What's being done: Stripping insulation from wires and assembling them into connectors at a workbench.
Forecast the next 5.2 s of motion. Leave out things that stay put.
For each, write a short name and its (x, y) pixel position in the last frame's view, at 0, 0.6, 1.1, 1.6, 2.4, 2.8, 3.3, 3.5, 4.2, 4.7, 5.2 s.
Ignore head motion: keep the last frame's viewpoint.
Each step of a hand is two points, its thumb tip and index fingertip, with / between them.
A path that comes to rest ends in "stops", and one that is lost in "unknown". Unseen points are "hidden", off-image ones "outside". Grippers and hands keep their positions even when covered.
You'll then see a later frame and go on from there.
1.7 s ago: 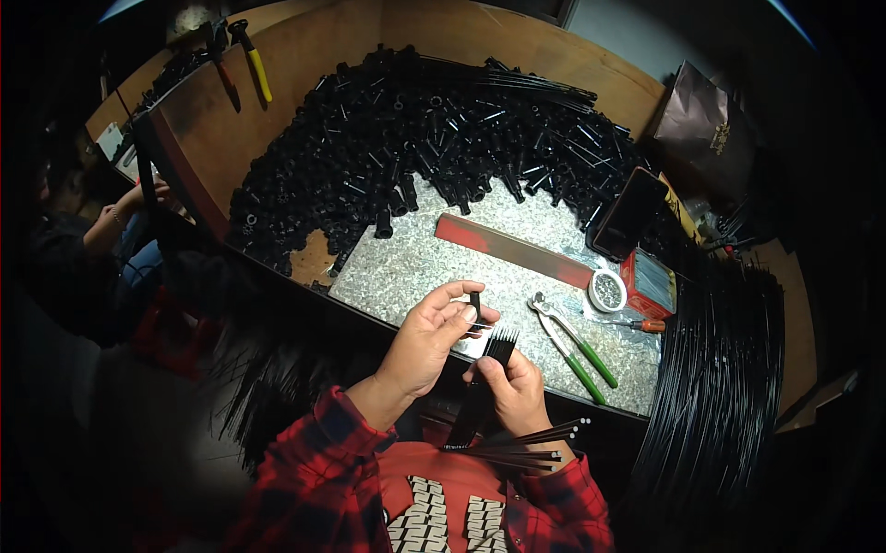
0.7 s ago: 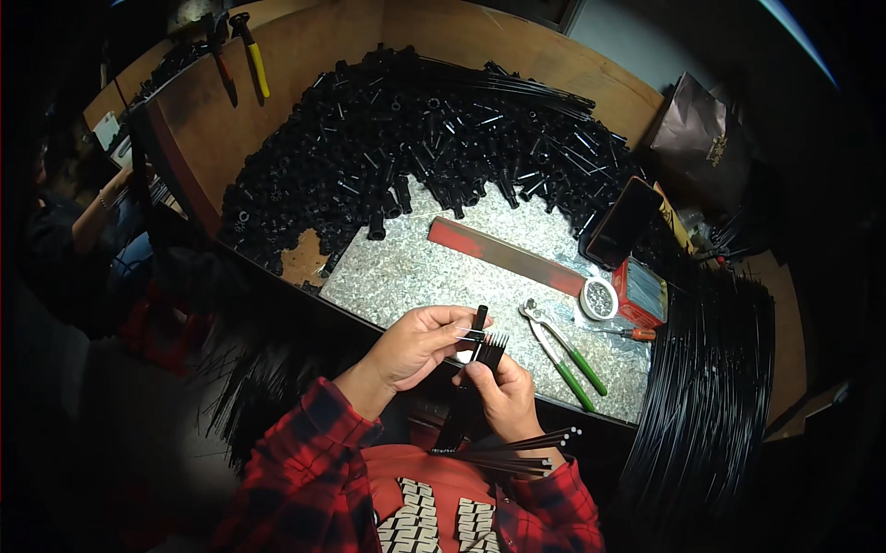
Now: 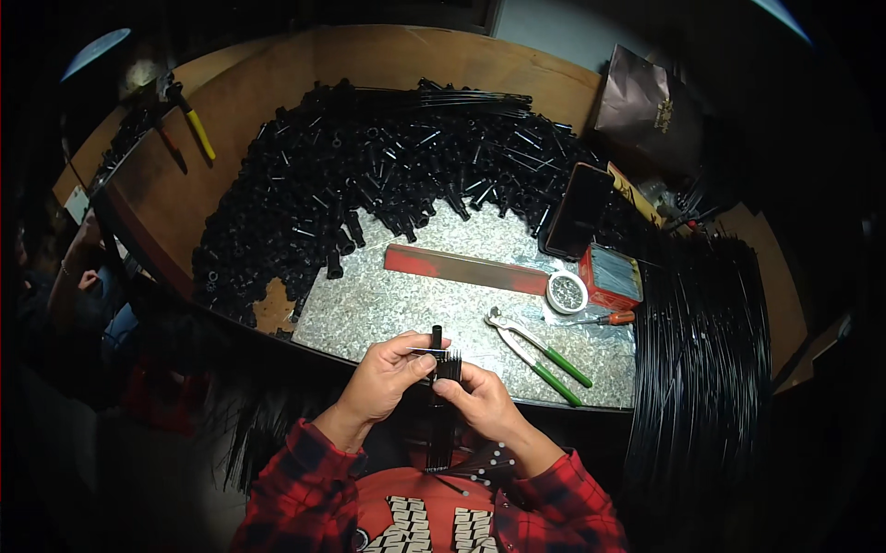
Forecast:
bundle of black ribs on a central shaft: (443, 390) (439, 396) (438, 394) (441, 407) (428, 397) (429, 398) (429, 397) (426, 399) (437, 409) (435, 392) (429, 383)
left hand: (432, 360)/(445, 344) (425, 362)/(433, 344) (424, 361)/(428, 340) (426, 377)/(438, 359) (400, 360)/(425, 353) (401, 356)/(425, 348) (401, 357)/(427, 349) (400, 358)/(425, 349) (407, 362)/(439, 355) (417, 358)/(433, 354) (420, 356)/(448, 338)
right hand: (436, 383)/(431, 382) (425, 382)/(432, 382) (425, 382)/(440, 384) (430, 392)/(419, 382) (421, 393)/(425, 395) (422, 389)/(417, 390) (422, 386)/(420, 392) (421, 388)/(417, 391) (428, 385)/(425, 395) (486, 363)/(491, 357) (527, 228)/(533, 229)

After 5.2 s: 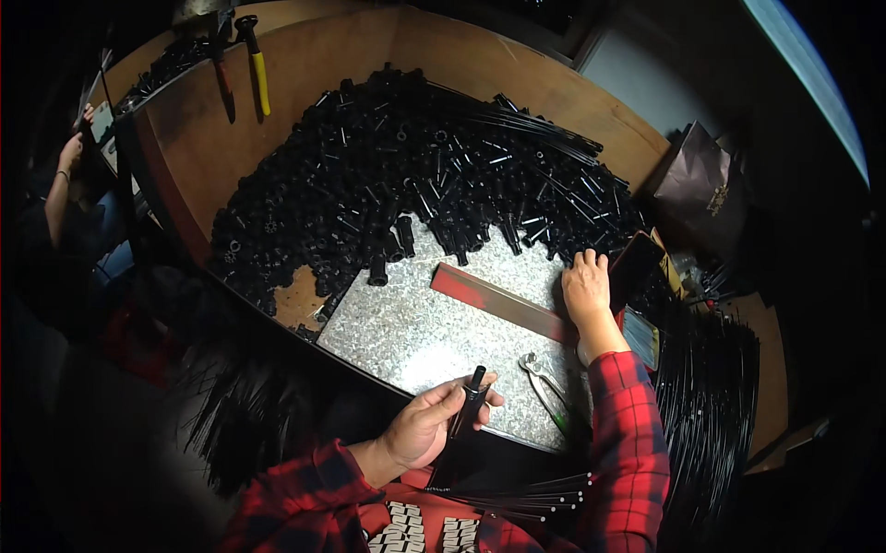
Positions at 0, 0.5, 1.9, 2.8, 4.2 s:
bundle of black ribs on a central shaft: (464, 419) (469, 425) (482, 434) (475, 433) (468, 438)
black plastic flared sleeve: hidden (513, 309) (510, 380) (503, 375) (485, 371)
left hand: (463, 392)/(490, 377) (471, 397)/(499, 384) (488, 408)/(515, 417) (476, 398)/(504, 402) (460, 399)/(490, 396)
right hand: (571, 276)/(575, 277) (537, 283)/(524, 277) (510, 385)/(512, 349) (496, 408)/(508, 352) (483, 419)/(489, 394)

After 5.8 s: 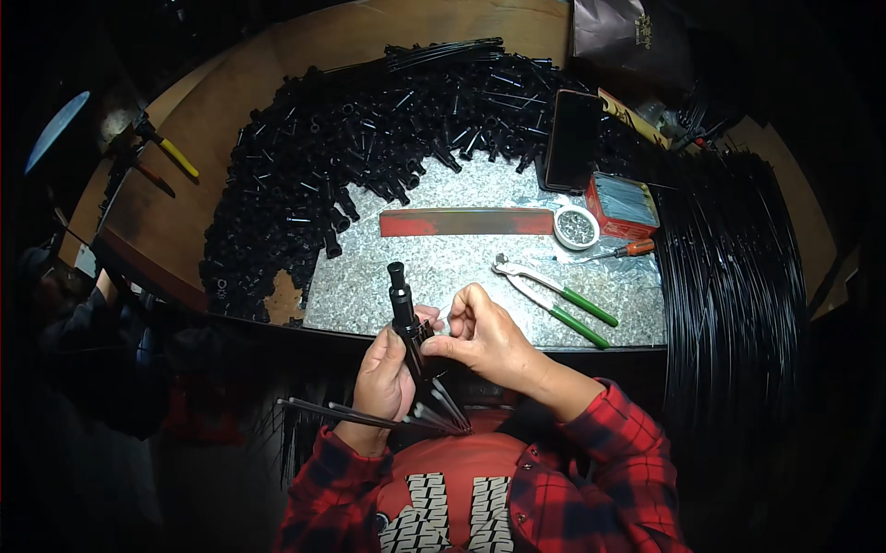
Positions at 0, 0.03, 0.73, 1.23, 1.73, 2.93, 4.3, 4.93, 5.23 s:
bundle of black ribs on a central shaft: (418, 371) (418, 371) (416, 372) (416, 372) (410, 365) (334, 341) (327, 336) (333, 342) (309, 338)
black plastic flared sleeve: (400, 296) (400, 296) (388, 298) (397, 299) (387, 303) (337, 300) (311, 312) (323, 325) (299, 325)
left hand: (390, 326)/(423, 311) (389, 326)/(422, 311) (386, 330)/(412, 311) (400, 327)/(426, 309) (391, 331)/(426, 303) (362, 331)/(355, 325) (357, 335)/(339, 320) (367, 339)/(352, 322) (352, 335)/(348, 330)
right hand: (427, 348)/(456, 311) (425, 348)/(454, 313) (419, 339)/(417, 354) (421, 346)/(424, 360) (419, 349)/(429, 359) (372, 353)/(394, 351) (363, 349)/(376, 350) (404, 352)/(411, 327) (533, 307)/(550, 290)

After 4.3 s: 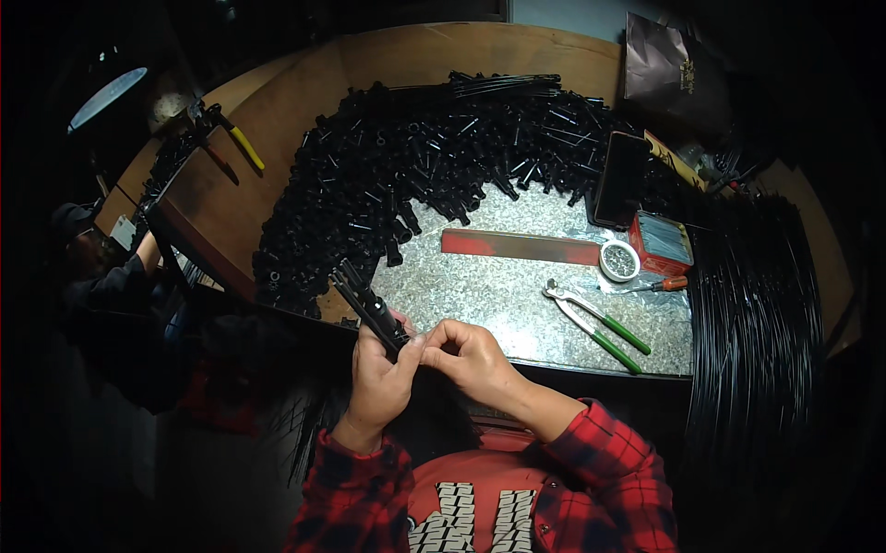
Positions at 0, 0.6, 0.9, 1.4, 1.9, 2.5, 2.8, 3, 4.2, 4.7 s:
bundle of black ribs on a central shaft: (388, 335) (395, 340) (371, 335) (404, 348) (418, 364) (428, 376) (431, 369) (425, 367) (446, 346) (447, 357)
black plastic flared sleeve: (377, 310) (387, 323) (363, 321) (400, 342) (420, 358) (432, 367) (438, 358) (433, 356) (452, 332) (452, 343)
green-handled pincers: (591, 322) (591, 322) (588, 316) (576, 304) (530, 337) (511, 413) (510, 411) (511, 420) (521, 401) (525, 389)
left hand: (418, 337)/(403, 321) (428, 341)/(416, 324) (413, 336)/(409, 332) (443, 353)/(430, 352) (457, 403)/(447, 348) (470, 415)/(468, 366) (477, 407)/(468, 371) (468, 406)/(468, 368) (486, 391)/(479, 362) (493, 404)/(473, 351)
right hand: (420, 352)/(432, 354) (460, 357)/(469, 335) (576, 330)/(593, 316) (580, 335)/(597, 333) (548, 344)/(558, 319) (528, 444)/(534, 425) (526, 443)/(528, 410) (533, 415)/(529, 430) (539, 434)/(537, 424) (543, 418)/(534, 386)

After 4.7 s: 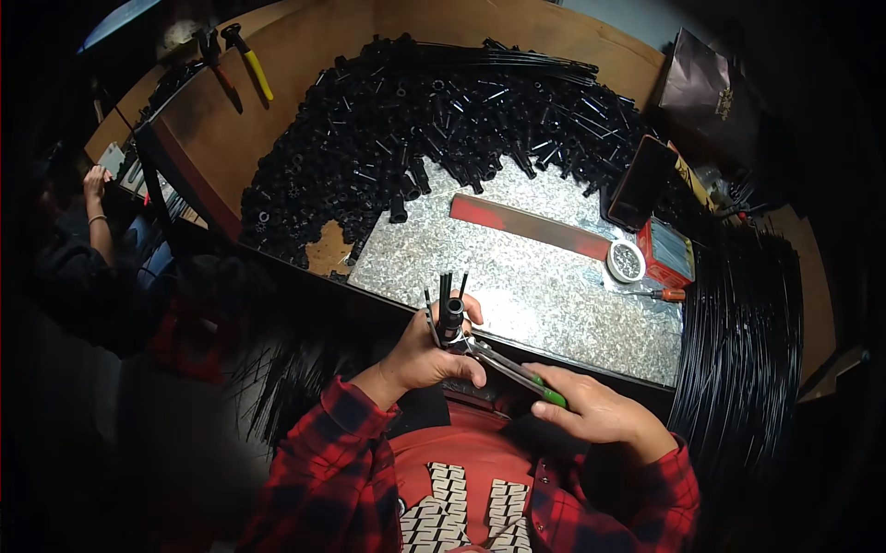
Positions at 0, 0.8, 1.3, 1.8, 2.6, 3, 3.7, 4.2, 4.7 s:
bundle of black ribs on a central shaft: (446, 330) (449, 340) (457, 338) (457, 348) (430, 334) (419, 325) (428, 319) (412, 340) (435, 380)
black plastic flared sleeve: (453, 317) (456, 332) (466, 330) (460, 351) (432, 327) (420, 312) (429, 308) (418, 332) (447, 375)
green-handled pincers: (521, 376) (537, 379) (531, 377) (489, 344) (520, 326) (547, 340) (542, 345) (516, 376) (521, 425)
left hand: (488, 388)/(474, 328) (488, 399)/(466, 331) (495, 389)/(467, 333) (495, 357)/(479, 355) (479, 353)/(457, 350) (471, 380)/(444, 324) (477, 363)/(448, 324) (445, 389)/(441, 337) (465, 426)/(485, 376)
right hand: (535, 408)/(527, 374) (557, 388)/(581, 379) (560, 386)/(579, 382) (495, 373)/(507, 360) (517, 376)/(544, 349) (576, 339)/(597, 332) (583, 338)/(598, 353) (547, 405)/(573, 387) (545, 474)/(543, 441)

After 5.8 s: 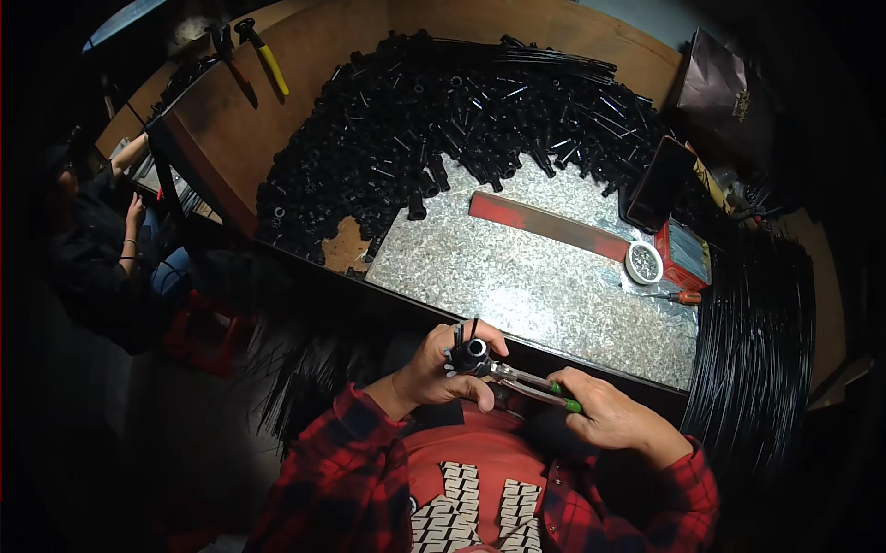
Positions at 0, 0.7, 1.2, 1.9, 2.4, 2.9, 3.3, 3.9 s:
bundle of black ribs on a central shaft: (465, 359) (436, 336) (443, 357) (460, 353) (490, 359) (492, 357) (485, 353) (478, 351)
black plastic flared sleeve: (476, 354) (441, 328) (452, 353) (467, 346) (503, 350) (504, 348) (497, 346) (487, 344)
green-handled pincers: (537, 388) (605, 310) (620, 244) (647, 243) (574, 330) (570, 327) (564, 329) (562, 336)
left hand: (492, 410)/(497, 354) (480, 376)/(476, 328) (490, 404)/(477, 328) (508, 396)/(494, 329) (530, 406)/(513, 323) (529, 405)/(513, 322) (520, 401)/(507, 320) (511, 402)/(508, 351)
right hand: (575, 414)/(553, 380) (616, 327)/(618, 322) (641, 262)/(646, 260) (614, 273)/(614, 284) (517, 365)/(514, 363) (515, 363)/(513, 361) (514, 362)/(508, 356) (503, 366)/(498, 358)

